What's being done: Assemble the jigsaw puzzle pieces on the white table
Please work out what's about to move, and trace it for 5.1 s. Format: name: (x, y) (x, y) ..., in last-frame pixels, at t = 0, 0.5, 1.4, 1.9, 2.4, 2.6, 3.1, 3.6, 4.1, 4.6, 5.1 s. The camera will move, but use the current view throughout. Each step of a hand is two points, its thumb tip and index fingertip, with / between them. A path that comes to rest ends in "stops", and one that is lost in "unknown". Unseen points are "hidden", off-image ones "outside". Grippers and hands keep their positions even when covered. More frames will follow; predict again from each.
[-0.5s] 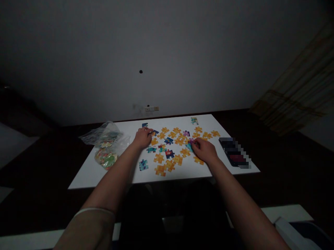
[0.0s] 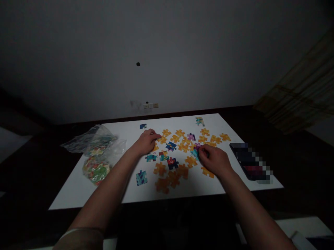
light blue patterned puzzle piece: hidden (193, 138) (194, 137) (194, 136) (193, 137) (194, 137) (198, 136) (187, 142) (185, 140) (175, 149) (173, 149)
navy and red puzzle piece: hidden hidden hidden hidden hidden hidden hidden (181, 147) (181, 147) (173, 153) (176, 152)
left hand: (153, 141)/(160, 137) (159, 141)/(166, 138) (161, 147)/(171, 142) (160, 146)/(168, 148) (161, 148)/(169, 148) (161, 145)/(167, 146) (156, 143)/(157, 134) (157, 145)/(159, 137) (161, 144)/(165, 142) (169, 154)/(173, 148) (166, 152)/(171, 149)
right hand: (199, 151)/(200, 154) (194, 132)/(194, 134) (195, 130)/(195, 133) (196, 130)/(195, 133) (195, 131)/(194, 134) (195, 131)/(194, 134) (200, 138)/(194, 128) (185, 143)/(185, 140) (183, 140)/(185, 138) (178, 147)/(179, 145) (180, 151)/(176, 150)

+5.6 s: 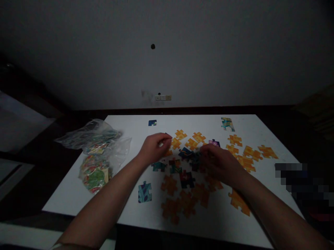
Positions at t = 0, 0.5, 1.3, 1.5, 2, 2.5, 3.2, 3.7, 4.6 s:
light blue patterned puzzle piece: (197, 154) (200, 147) (207, 152) (208, 153) (208, 153) (206, 151) (200, 155) stops
left hand: (170, 143)/(171, 141) (155, 124)/(150, 120) (157, 122)/(154, 118) (158, 122)/(155, 121) (158, 121)/(156, 118) stops
right hand: (201, 157)/(198, 156) (206, 149)/(201, 142) (211, 152)/(201, 152) (210, 153)/(204, 156) (209, 155)/(207, 158) (208, 151)/(208, 147) (210, 158)/(206, 159) (204, 169)/(196, 168) (190, 206)/(184, 204)

